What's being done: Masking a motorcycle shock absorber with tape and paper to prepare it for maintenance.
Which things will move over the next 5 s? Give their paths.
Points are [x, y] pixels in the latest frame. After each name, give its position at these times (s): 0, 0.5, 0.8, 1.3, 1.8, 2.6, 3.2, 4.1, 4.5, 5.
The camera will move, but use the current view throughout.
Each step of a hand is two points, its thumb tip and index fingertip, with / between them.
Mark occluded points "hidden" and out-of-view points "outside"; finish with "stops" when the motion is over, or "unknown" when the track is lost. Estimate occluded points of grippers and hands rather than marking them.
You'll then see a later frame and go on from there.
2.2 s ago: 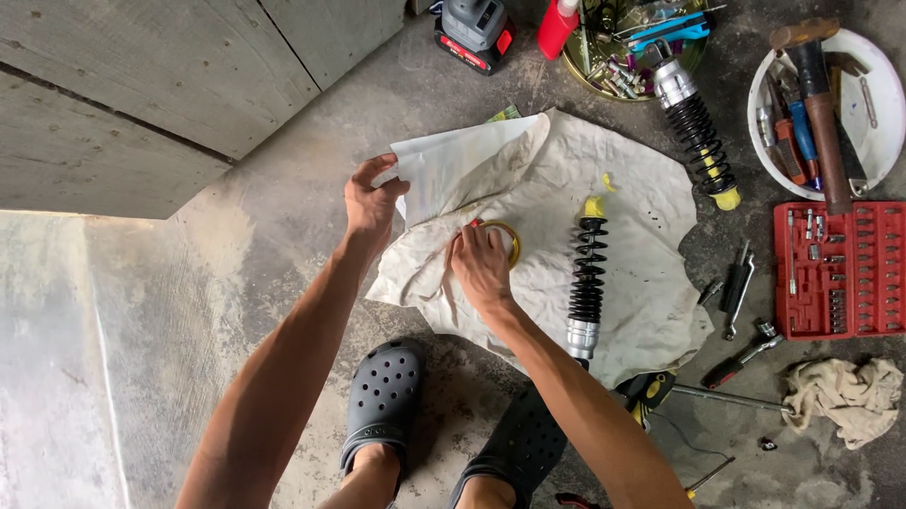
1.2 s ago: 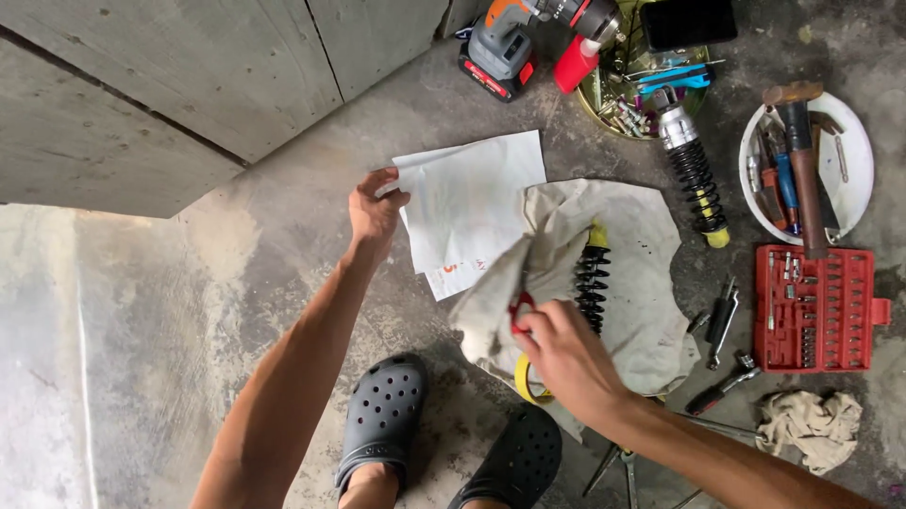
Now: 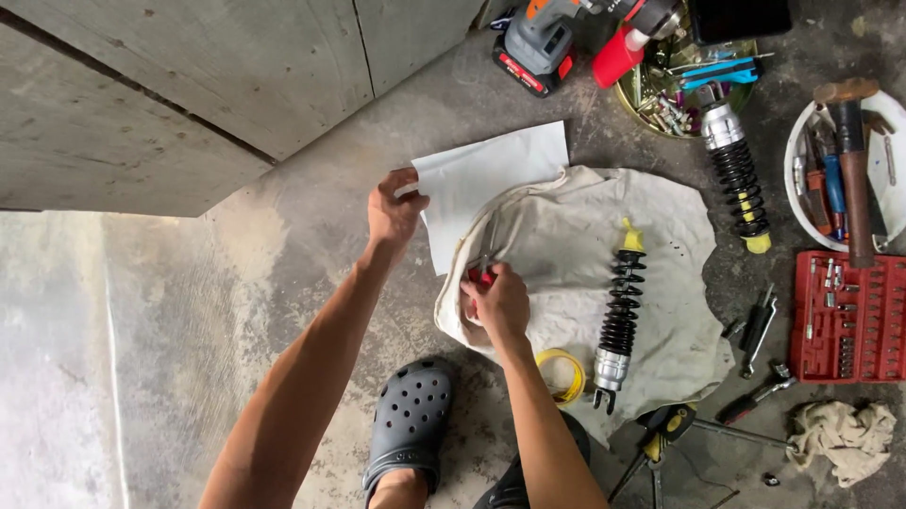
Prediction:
red-handled scissors: [483, 276] [574, 324] [544, 362] [487, 292] [415, 262] [344, 243] [379, 237] [399, 221] [398, 219] [412, 208]
yellow tape roll: [558, 376] [558, 376] [565, 378] [485, 294] stops
white paper sheet: [486, 177] [480, 178] [484, 182] [483, 182] [479, 186] [488, 199] [482, 194] stops
left hand: [423, 202]/[417, 173] [418, 204]/[414, 177] [423, 203]/[419, 176] [422, 205]/[420, 182] [393, 205]/[386, 188] [335, 249]/[359, 247] [383, 262]/[370, 234] [399, 244]/[389, 225] [396, 253]/[385, 217] [410, 243]/[397, 205]
right hand: [468, 283]/[496, 274] [568, 322]/[563, 329] [520, 374]/[553, 374] [465, 309]/[495, 300] [413, 270]/[405, 267] [421, 184]/[423, 180] [423, 170]/[430, 167] [430, 167]/[438, 162] stops

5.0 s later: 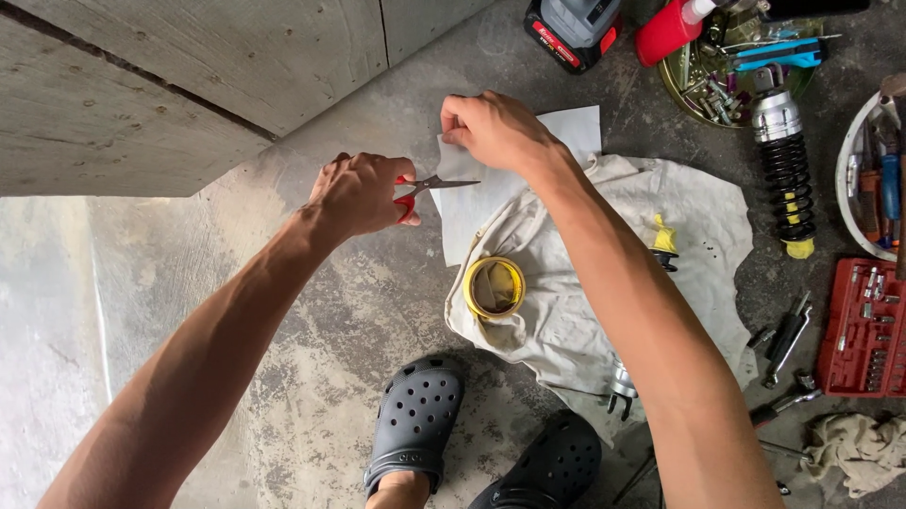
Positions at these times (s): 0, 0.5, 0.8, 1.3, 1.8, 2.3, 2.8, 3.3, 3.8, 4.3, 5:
red-handled scissors: [423, 185] [433, 182] [434, 181] [429, 180] [430, 180] [437, 182] [433, 183] [405, 176] [458, 193] [464, 172] [466, 169]
left hand: [419, 226]/[406, 180] [432, 216]/[419, 177] [435, 217]/[423, 179] [430, 212]/[422, 182] [440, 207]/[425, 176] [447, 207]/[423, 175] [442, 204]/[426, 173] [368, 204]/[368, 156] [427, 200]/[418, 175] [461, 200]/[424, 129] [462, 193]/[424, 128]
right hand: [446, 139]/[455, 131] [446, 136]/[457, 128] [446, 136]/[455, 128] [447, 136]/[456, 128] [448, 135]/[455, 127] [449, 133]/[455, 125] [450, 136]/[456, 129] [454, 120]/[461, 114] [457, 121]/[463, 115] [462, 118]/[463, 113] [463, 127]/[466, 115]

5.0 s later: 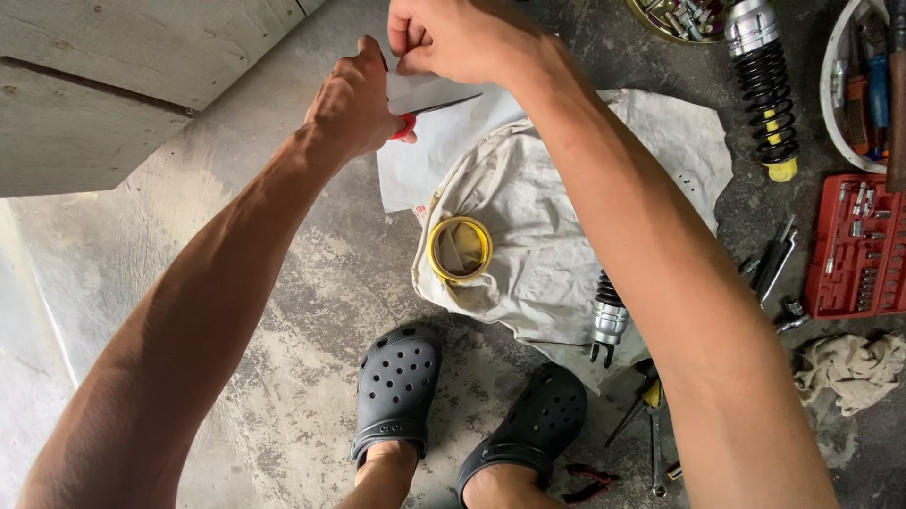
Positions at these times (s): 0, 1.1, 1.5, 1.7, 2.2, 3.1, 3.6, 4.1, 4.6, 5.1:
red-handled scissors: [418, 113] [435, 199] [456, 182] [451, 187] [443, 183] [433, 155] [439, 162] [439, 160] [439, 155] [426, 169]
white paper sheet: [453, 124] [436, 123] [430, 127] [433, 136] [427, 126] [424, 122] [428, 125] [426, 130] [449, 128] [449, 128]
small white paper strip: hidden hidden hidden hidden hidden hidden hidden [418, 91] [421, 93] [461, 15]
left hand: [416, 142]/[363, 70] [456, 209]/[451, 218] [431, 197]/[456, 199] [434, 197]/[451, 201] [457, 209]/[439, 199] [446, 177]/[425, 164] [438, 176]/[429, 167] [436, 173]/[430, 155] [436, 167]/[427, 153] [422, 184]/[410, 184]
right hand: [402, 63]/[404, 47] [461, 57]/[456, 51] [482, 114]/[485, 87] [483, 110]/[484, 87] [469, 92]/[494, 100] [470, 94]/[493, 98] [393, 86]/[378, 56] [397, 86]/[394, 67] [401, 84]/[401, 71] outside

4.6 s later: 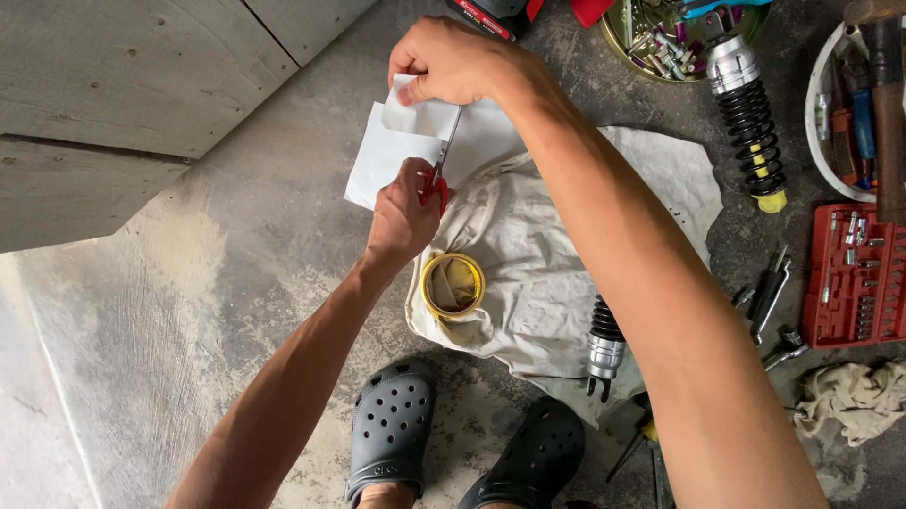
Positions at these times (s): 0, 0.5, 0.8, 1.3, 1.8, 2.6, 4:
red-handled scissors: [439, 173] [427, 187] [423, 213] [437, 258] stops
small white paper strip: [420, 113] [456, 38] [705, 340] [598, 414] [548, 253] [583, 274] [547, 285]
black coil shock absorber with yellow taped end: [607, 321] [607, 321] [607, 321] [607, 321] [686, 326] [664, 333] [594, 295]
left hand: [437, 184]/[428, 171] [424, 201]/[412, 201] [406, 226]/[392, 221] [524, 338]/[530, 337] [559, 265]/[550, 262] [562, 233]/[570, 235] [552, 281]/[556, 260]
right hand: [401, 105]/[401, 92] [455, 13]/[459, 0] [690, 313]/[684, 307] [616, 400]/[611, 383] [599, 278]/[631, 264] [593, 328]/[599, 291] [569, 279]/[566, 266]

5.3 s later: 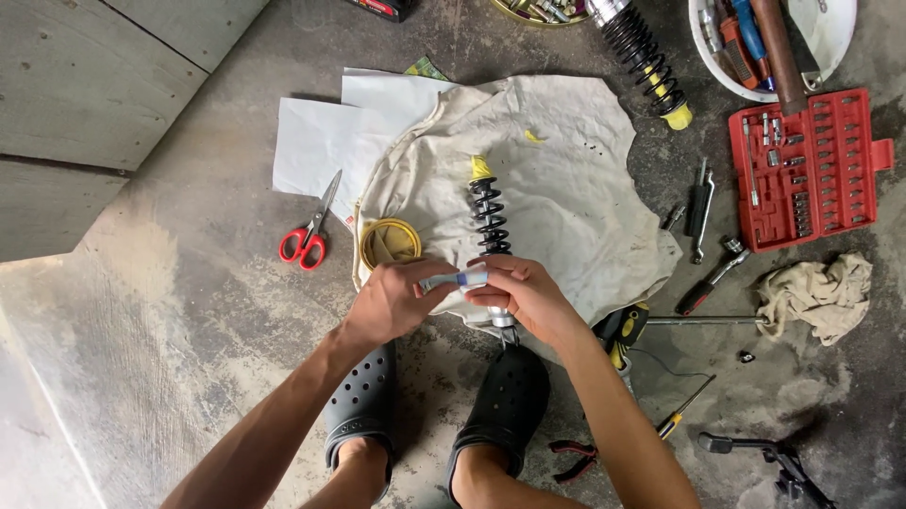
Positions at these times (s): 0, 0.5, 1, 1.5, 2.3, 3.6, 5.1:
small white paper strip: [454, 279] [464, 217] [465, 214] [463, 218] [456, 218] [411, 363] [443, 334]
black coil shock absorber with yellow taped end: [491, 240] [491, 240] [493, 246] [492, 249] [489, 245] [476, 485] [498, 411]
left hand: [453, 288]/[458, 271] [452, 227]/[425, 233] [460, 218]/[455, 214] [461, 216]/[457, 220] [468, 220]/[467, 211] outside/[460, 424] [464, 444]/[448, 345]
right hand: [487, 272]/[472, 267] [509, 239]/[512, 227] [485, 242]/[504, 203] [482, 244]/[499, 202] [472, 251]/[494, 206] [517, 383]/[497, 358] [493, 367]/[479, 309]

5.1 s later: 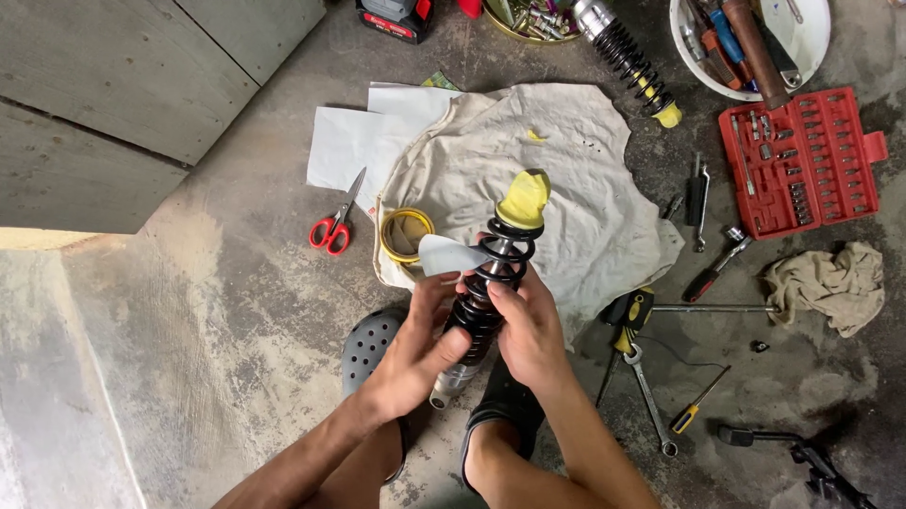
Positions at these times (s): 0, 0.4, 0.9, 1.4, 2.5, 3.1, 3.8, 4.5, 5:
small white paper strip: [452, 256] [461, 235] [449, 217] [444, 237] [440, 305] [443, 314] [431, 288] [452, 288] [452, 291]
black coil shock absorber with yellow taped end: [490, 287] [501, 267] [514, 238] [501, 260] [496, 311] [497, 309] [498, 310] [485, 323] [479, 333]
left hand: [467, 337]/[457, 276] [474, 240]/[478, 247] [441, 229]/[438, 220] [431, 246]/[433, 237] [428, 286]/[429, 278] [455, 326]/[456, 276] [434, 297]/[438, 303] [449, 300]/[458, 279] [452, 298]/[449, 284]
right hand: [493, 285]/[483, 243] [506, 283]/[502, 246] [526, 220]/[515, 204] [521, 228]/[497, 219] [469, 318]/[478, 291] [473, 312]/[482, 282] [471, 314]/[482, 288] [476, 337]/[466, 300] [520, 285]/[461, 316]

